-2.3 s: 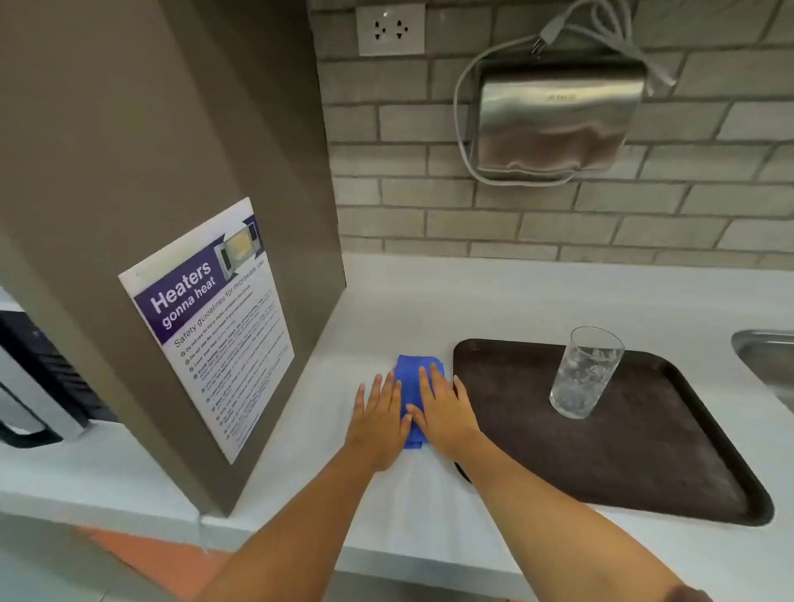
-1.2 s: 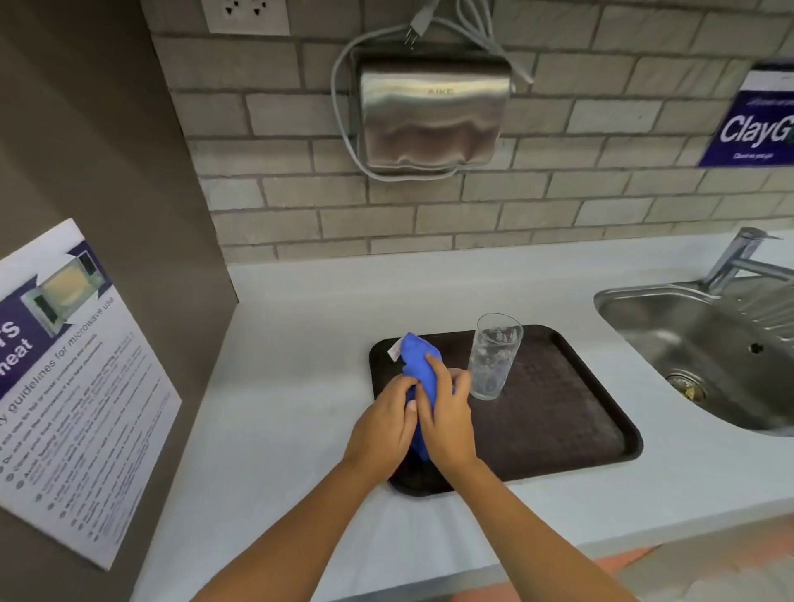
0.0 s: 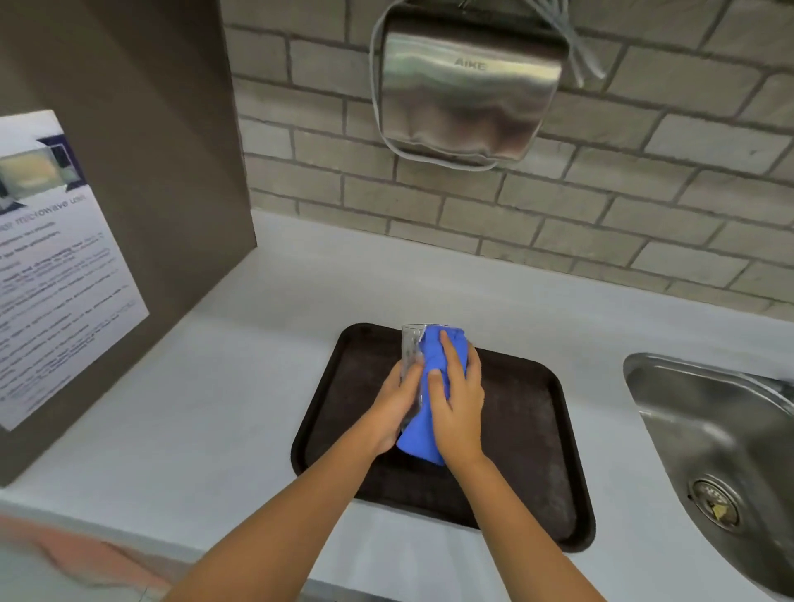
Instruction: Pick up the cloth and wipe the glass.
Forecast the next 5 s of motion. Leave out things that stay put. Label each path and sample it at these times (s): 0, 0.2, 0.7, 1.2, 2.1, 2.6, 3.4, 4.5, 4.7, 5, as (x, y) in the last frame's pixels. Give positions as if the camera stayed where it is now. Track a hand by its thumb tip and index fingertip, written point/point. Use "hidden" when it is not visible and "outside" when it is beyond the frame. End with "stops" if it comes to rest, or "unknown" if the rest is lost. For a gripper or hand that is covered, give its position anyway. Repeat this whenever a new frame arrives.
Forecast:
blue cloth: (434, 397) (437, 388) (437, 367) (434, 394) (448, 417) (442, 407) (441, 399) (436, 393) (445, 389) (441, 400)
clear drinking glass: (418, 372) (413, 363) (411, 355) (420, 356) (436, 363) (432, 356) (424, 351) (424, 347) (431, 343) (442, 348)
left hand: (429, 354)/(436, 353) (415, 339)/(429, 343) (406, 324)/(435, 338) (421, 330)/(441, 350) (441, 335)/(442, 342) (428, 323)/(444, 338) (438, 319)/(443, 331) (413, 310)/(447, 327) (416, 305)/(453, 323) (449, 314)/(464, 331)
right hand: (436, 364)/(444, 331) (439, 339)/(438, 317) (444, 324)/(430, 314) (429, 346)/(435, 323) (457, 351)/(477, 324) (442, 344)/(463, 324) (437, 349)/(468, 312) (431, 339)/(451, 300) (442, 335)/(463, 298) (447, 345)/(461, 310)

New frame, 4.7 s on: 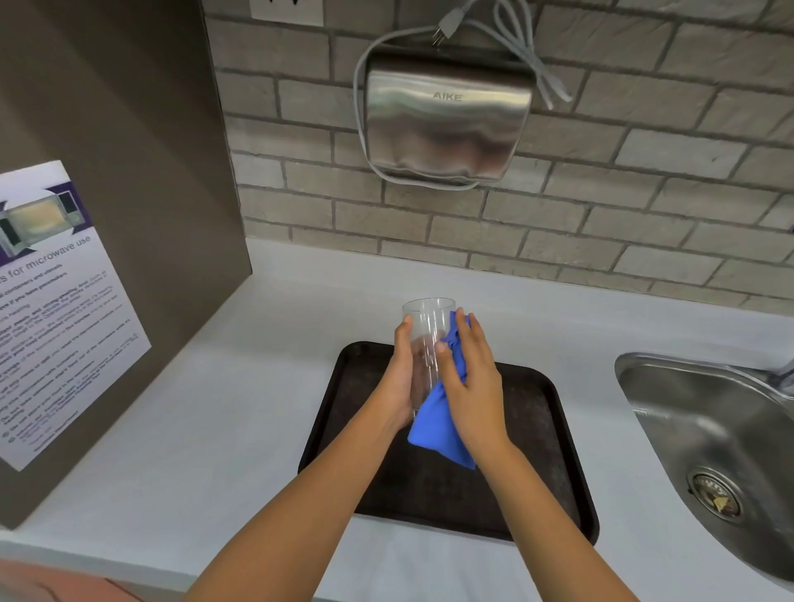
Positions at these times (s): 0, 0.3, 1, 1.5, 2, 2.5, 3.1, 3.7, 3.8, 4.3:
blue cloth: (444, 400) (441, 411) (452, 404) (459, 427) (430, 412) (426, 404) (444, 369) (461, 405) (461, 406) (423, 403)
clear drinking glass: (428, 356) (439, 361) (432, 362) (446, 353) (427, 362) (419, 357) (422, 356) (445, 341) (446, 344) (422, 355)
left hand: (411, 321)/(448, 336) (443, 327)/(458, 342) (420, 323)/(453, 337) (429, 311)/(450, 340) (428, 334)/(447, 347) (417, 330)/(442, 339) (417, 323)/(443, 331) (422, 303)/(463, 329) (426, 305)/(453, 329) (418, 321)/(441, 339)
right hand: (438, 348)/(455, 311) (444, 357)/(454, 323) (452, 342)/(462, 307) (461, 364)/(442, 378) (429, 373)/(427, 339) (424, 352)/(420, 322) (440, 310)/(437, 283) (460, 337)/(442, 342) (462, 349)/(442, 359) (427, 359)/(426, 326)

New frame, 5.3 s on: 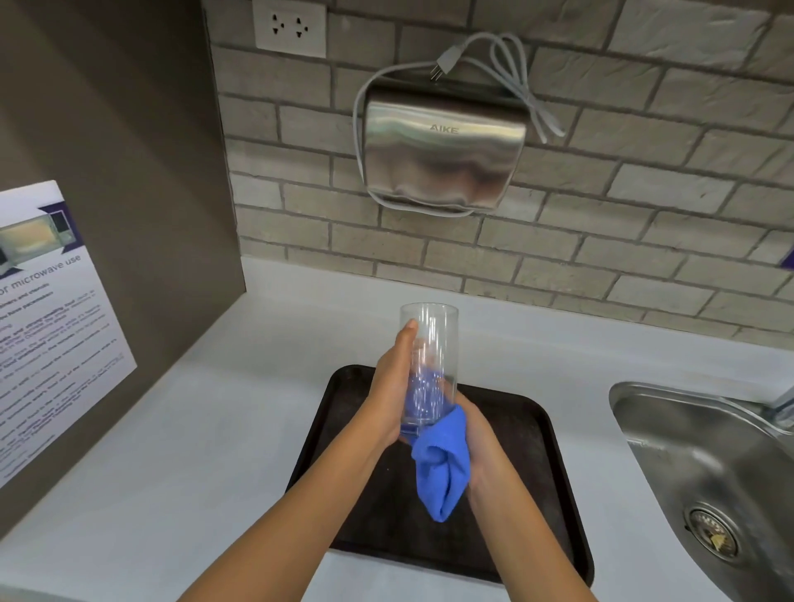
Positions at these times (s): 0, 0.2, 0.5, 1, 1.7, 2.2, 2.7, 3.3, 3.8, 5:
blue cloth: (439, 451) (443, 450) (416, 445) (429, 437) (455, 450) (425, 437) (431, 421) (455, 450) (435, 424) (403, 433)
clear drinking glass: (427, 370) (429, 375) (416, 376) (415, 383) (438, 371) (418, 384) (417, 382) (439, 377) (424, 388) (396, 391)
left hand: (412, 328)/(433, 354) (413, 340)/(411, 344) (419, 362)/(425, 366) (409, 365)/(435, 370) (417, 350)/(439, 362) (421, 368)/(435, 369) (412, 355)/(438, 360) (413, 346)/(423, 356) (423, 362)/(444, 369) (400, 355)/(417, 366)
right hand: (429, 420)/(415, 433) (455, 402)/(448, 409) (422, 391)/(419, 362) (427, 373)/(426, 344) (456, 383)/(429, 383) (420, 382)/(420, 351) (422, 355)/(417, 325) (453, 384)/(432, 393) (438, 355)/(441, 328) (415, 365)/(418, 340)

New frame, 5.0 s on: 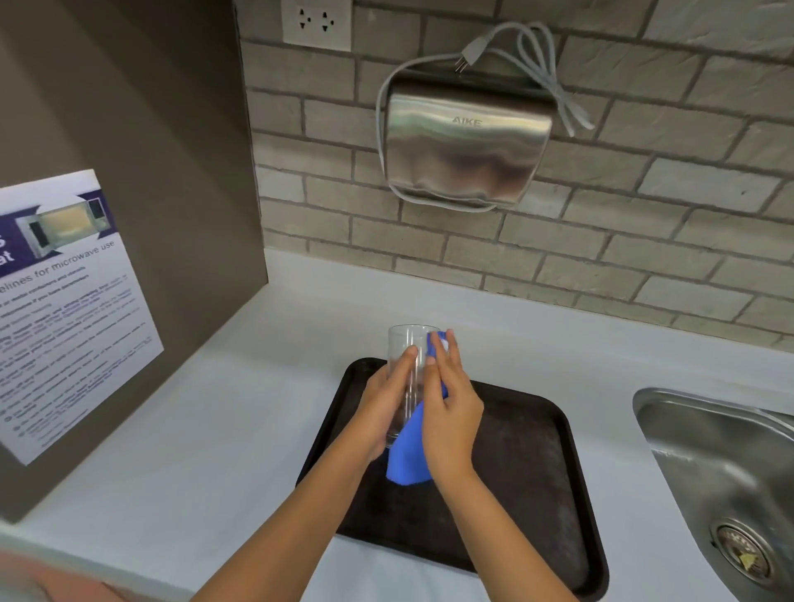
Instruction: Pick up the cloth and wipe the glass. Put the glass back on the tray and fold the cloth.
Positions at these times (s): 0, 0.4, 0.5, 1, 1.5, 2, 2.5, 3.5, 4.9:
blue cloth: (414, 425) (426, 420) (422, 421) (419, 414) (441, 424) (445, 442) (452, 455) (420, 473) (289, 424)
clear drinking glass: (409, 382) (405, 378) (402, 377) (409, 374) (420, 367) (441, 371) (442, 379) (463, 404) (463, 404)
left hand: (415, 348)/(432, 359) (394, 340)/(416, 354) (389, 342)/(405, 356) (425, 351)/(415, 358) (423, 330)/(423, 343) (449, 374)/(433, 362) (457, 397)/(435, 372) (436, 422)/(447, 413) (281, 396)/(292, 370)
right hand: (430, 357)/(433, 332) (428, 353)/(413, 353) (427, 354)/(415, 351) (435, 349)/(435, 329) (434, 364)/(413, 377) (458, 396)/(437, 399) (464, 408)/(450, 411) (439, 430)/(423, 397) (305, 392)/(307, 378)

